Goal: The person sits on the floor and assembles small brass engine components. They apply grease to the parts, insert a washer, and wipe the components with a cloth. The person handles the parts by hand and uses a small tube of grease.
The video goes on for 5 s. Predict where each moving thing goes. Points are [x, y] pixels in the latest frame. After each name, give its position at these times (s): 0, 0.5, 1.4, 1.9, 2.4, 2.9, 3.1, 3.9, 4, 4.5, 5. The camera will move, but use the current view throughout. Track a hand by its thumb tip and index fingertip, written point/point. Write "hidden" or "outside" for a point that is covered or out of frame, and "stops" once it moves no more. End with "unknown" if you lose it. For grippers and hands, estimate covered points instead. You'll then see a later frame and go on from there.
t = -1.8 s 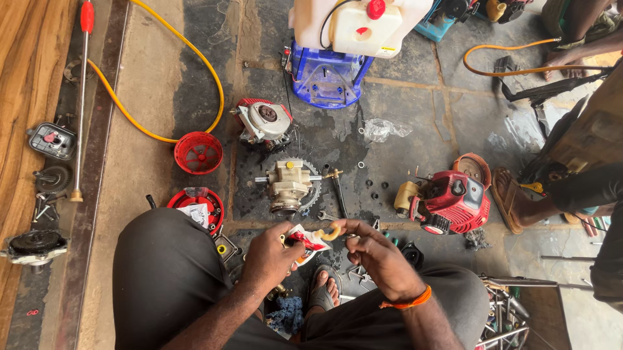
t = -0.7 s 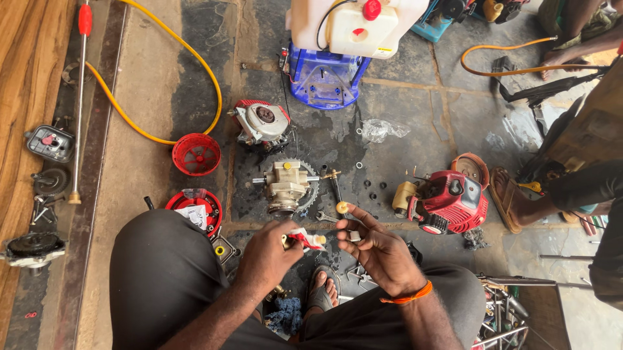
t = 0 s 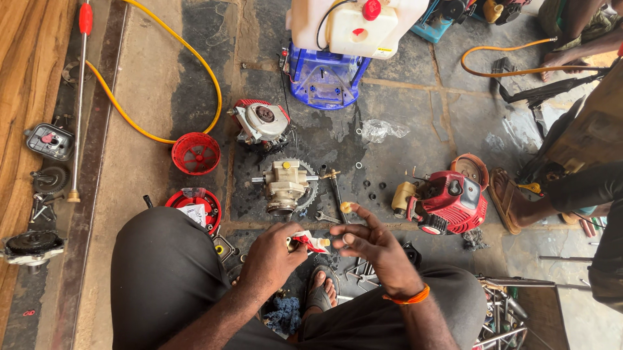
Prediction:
red and white grease pouch: [308, 243] [308, 243] [301, 269] [303, 273] [297, 280] stops
small white cap: [347, 239] [339, 237] [311, 272] [309, 253] hidden hidden hidden hidden hidden hidden hidden
brass pump cylinder fitting: hidden hidden hidden hidden [300, 257] [294, 258] [296, 259] [298, 253] [297, 253] [297, 262] [293, 272]
left hand: [304, 248]/[299, 237] [304, 249]/[296, 229] [296, 272]/[294, 267] [306, 260]/[303, 251] [308, 236]/[319, 226] [305, 234]/[311, 231] [306, 235]/[314, 229] [304, 234]/[299, 206] [305, 235]/[297, 204] [309, 250]/[304, 211] [312, 263]/[314, 224]
right hand: [349, 238]/[351, 208] [344, 243]/[348, 205] [361, 219]/[356, 207] [372, 213]/[356, 211] [363, 275]/[340, 239] [307, 277]/[327, 224] [306, 276]/[329, 224] [326, 282]/[313, 241] [316, 285]/[312, 241] [328, 310]/[304, 253] [344, 309]/[309, 274]

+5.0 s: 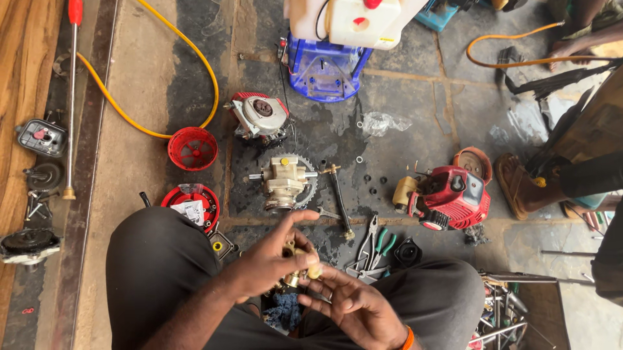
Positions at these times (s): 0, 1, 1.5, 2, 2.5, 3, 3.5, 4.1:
brass pump cylinder fitting: [295, 269] [299, 259] [301, 257] [305, 259] [310, 263] [308, 264] [313, 262] [316, 252]
left hand: [313, 260]/[315, 220] [303, 242]/[309, 220] [309, 249]/[308, 217] [315, 251]/[316, 220] [307, 245]/[318, 230] [309, 247]/[318, 230] [315, 252]/[321, 220] [331, 261]/[322, 210]
right hand: [347, 306]/[311, 271] [317, 296]/[314, 252] [324, 292]/[318, 249] [315, 284]/[322, 248] [318, 278]/[322, 252] [313, 281]/[322, 255] [323, 283]/[326, 259] [354, 290]/[332, 253]

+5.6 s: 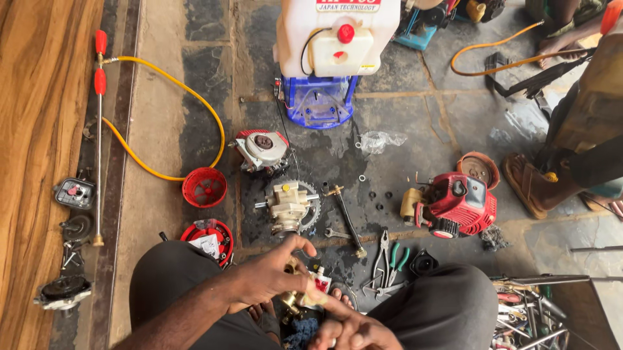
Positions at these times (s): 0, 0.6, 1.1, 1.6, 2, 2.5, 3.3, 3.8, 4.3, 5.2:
brass pump cylinder fitting: [293, 289] [295, 274] [299, 286] [303, 288] [290, 247] [296, 244] [299, 244] [302, 275] [303, 265] [291, 258]
left hand: [312, 287]/[312, 257] [300, 263]/[302, 242] [308, 276]/[310, 259] [313, 304]/[312, 270] [285, 238]/[297, 217] [298, 241]/[298, 215] [309, 252]/[304, 223] [309, 277]/[312, 257] [305, 268]/[309, 240] [287, 250]/[295, 232]
right hand: [365, 341]/[315, 301] [358, 306]/[313, 269] [336, 325]/[317, 285] [358, 323]/[319, 287] [361, 310]/[332, 253] [324, 286]/[321, 244] [332, 287]/[313, 250] unknown

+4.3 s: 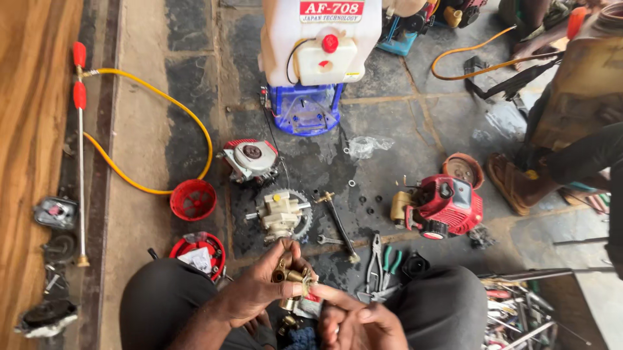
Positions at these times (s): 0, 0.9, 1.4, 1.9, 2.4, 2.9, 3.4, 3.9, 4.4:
brass pump cylinder fitting: [293, 282] [281, 272] [289, 262] [289, 270] [295, 275] [292, 271] [294, 269] [290, 256] [289, 257]
left hand: [295, 285]/[299, 255] [277, 265]/[285, 245] [290, 260]/[288, 238] [298, 279]/[293, 251] [289, 265]/[296, 246] [288, 261]/[290, 244] [291, 260]/[291, 243] [290, 252]/[282, 234] [287, 254]/[281, 238]
right hand: [362, 318]/[315, 289] [311, 307]/[300, 282] [313, 326]/[305, 264] [377, 293]/[327, 276] [301, 342]/[315, 256] [334, 319]/[316, 269] [363, 276]/[301, 254] [285, 315]/[307, 241] [369, 255]/[299, 252]

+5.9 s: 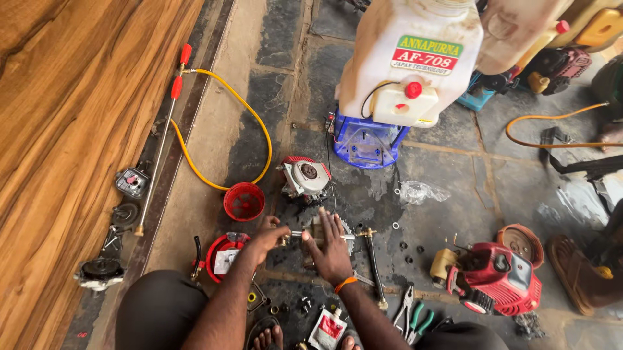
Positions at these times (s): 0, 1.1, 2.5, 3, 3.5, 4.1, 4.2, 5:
brass pump cylinder fitting: [281, 237] [294, 233] hidden [288, 229] stops
blue cloth rag: hidden hidden outside [319, 253] [328, 267] [337, 261] [323, 256] [349, 260]
left hand: [290, 225]/[280, 216] [301, 222]/[298, 214] [279, 212]/[287, 225] [311, 238]/[324, 245] [316, 246]/[334, 249] [333, 249]/[340, 238] [317, 233]/[332, 235] [336, 257]/[346, 262]
right hand: [302, 232]/[322, 205] [307, 228]/[323, 205] outside [318, 311]/[312, 274] [353, 290]/[349, 265] [356, 294]/[323, 276] [358, 308]/[326, 282] [340, 279]/[348, 247]

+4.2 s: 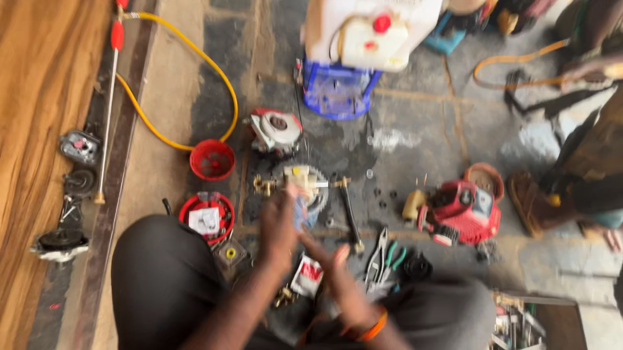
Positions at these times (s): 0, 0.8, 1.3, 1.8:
blue cloth rag: [300, 212] [326, 215] [307, 276] [289, 336]
left hand: [291, 187]/[307, 189] [312, 210]/[321, 215] [159, 216]/[131, 192] [153, 271]/[94, 247]
right hand: [334, 255]/[301, 234] [315, 230]/[322, 199] [280, 288]/[289, 280] [279, 313]/[286, 303]

